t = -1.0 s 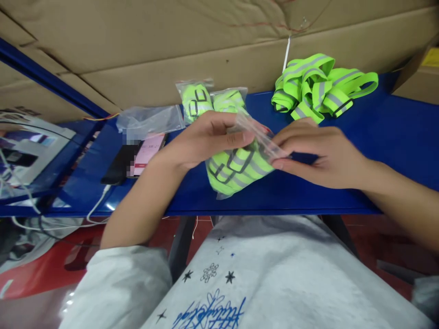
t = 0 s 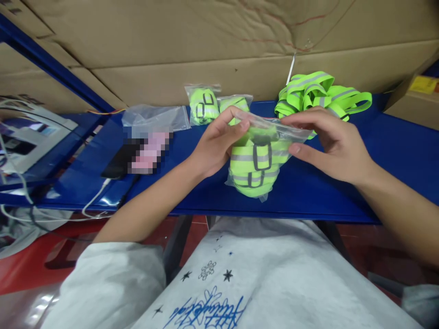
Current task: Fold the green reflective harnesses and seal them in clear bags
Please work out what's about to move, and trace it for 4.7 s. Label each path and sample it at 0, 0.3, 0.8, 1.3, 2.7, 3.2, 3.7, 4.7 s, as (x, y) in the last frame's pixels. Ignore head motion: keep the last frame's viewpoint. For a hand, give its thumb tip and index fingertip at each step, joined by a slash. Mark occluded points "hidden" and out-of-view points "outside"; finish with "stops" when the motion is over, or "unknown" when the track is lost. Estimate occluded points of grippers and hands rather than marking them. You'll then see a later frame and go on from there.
clear zip bag with folded green harness: (259, 157) (255, 166) (257, 151) (253, 166) (255, 146) (242, 133) (243, 137) (245, 141)
left hand: (256, 118)/(252, 126) (263, 126)/(257, 131) (247, 115)/(250, 105) (258, 129)/(263, 139) (241, 115)/(255, 128) (220, 98)/(230, 115) (227, 104)/(237, 117) (224, 108)/(245, 118)
right hand: (285, 153)/(280, 131) (274, 167)/(268, 160) (289, 138)/(298, 125) (298, 159)/(306, 155) (297, 139)/(301, 141) (273, 110)/(281, 115) (261, 116)/(276, 119) (260, 130)/(274, 126)

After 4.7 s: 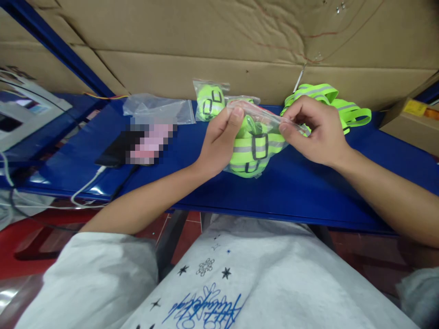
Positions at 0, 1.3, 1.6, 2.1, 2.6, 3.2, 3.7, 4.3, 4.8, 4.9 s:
clear zip bag with folded green harness: (255, 142) (261, 152) (264, 155) (265, 158) (264, 161) (263, 162) (270, 160) (278, 115) (242, 71) (233, 77)
left hand: (241, 107)/(257, 119) (258, 123)/(278, 115) (263, 129)/(284, 120) (263, 137)/(285, 115) (260, 142)/(275, 138) (254, 141)/(273, 139) (269, 163)/(282, 129) (249, 104)/(247, 108) (211, 101)/(219, 105) (212, 104)/(218, 105)
right hand: (271, 132)/(284, 130) (277, 135)/(283, 135) (276, 139)/(284, 140) (274, 141)/(282, 143) (273, 143)/(276, 148) (268, 149)/(269, 145) (275, 147)/(292, 149) (297, 88)/(297, 103) (243, 47)/(242, 47) (238, 47)/(237, 49)

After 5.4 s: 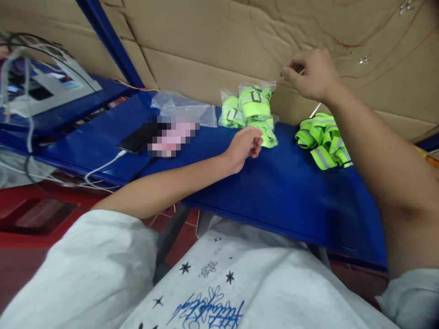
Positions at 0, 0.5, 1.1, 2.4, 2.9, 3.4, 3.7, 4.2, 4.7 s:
empty clear plastic bag: (186, 109) (183, 109) (253, 89) (275, 116) stops
green reflective harness with black buckle: (331, 149) (331, 149) (331, 149) (311, 197) (303, 196) (307, 195) (305, 193) (304, 194) (307, 200)
left hand: (260, 137)/(259, 134) (275, 201)/(276, 206) (275, 199)/(275, 202) (281, 196)/(298, 177) (268, 190)/(292, 189) (268, 197)/(289, 192) (268, 197)/(289, 192) (268, 198)/(290, 193) (281, 215)/(299, 197)
right hand: (282, 71)/(283, 73) (211, 126)/(208, 124) (278, 109)/(273, 82) (312, 195)/(297, 166) (305, 182)/(300, 157) (311, 173)/(309, 155) (319, 164)/(320, 147) (323, 161)/(325, 155) (317, 166)/(321, 155)

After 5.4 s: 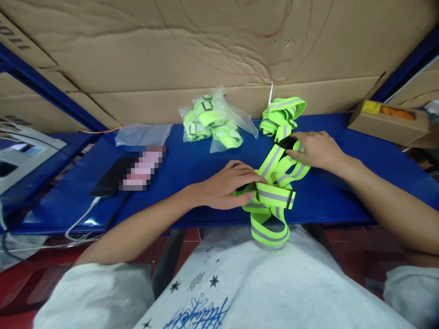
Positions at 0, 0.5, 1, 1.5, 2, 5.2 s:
green reflective harness with black buckle: (274, 190) (247, 212) (247, 206) (246, 209) (247, 211) hidden
left hand: (256, 195)/(267, 185) (262, 185)/(266, 165) (243, 168)/(251, 167) (254, 177)/(257, 163) (253, 176)/(254, 165) unknown
right hand: (287, 151)/(289, 137) (265, 185)/(257, 159) (268, 181)/(263, 159) (263, 186)/(256, 159) (261, 187)/(252, 160) unknown

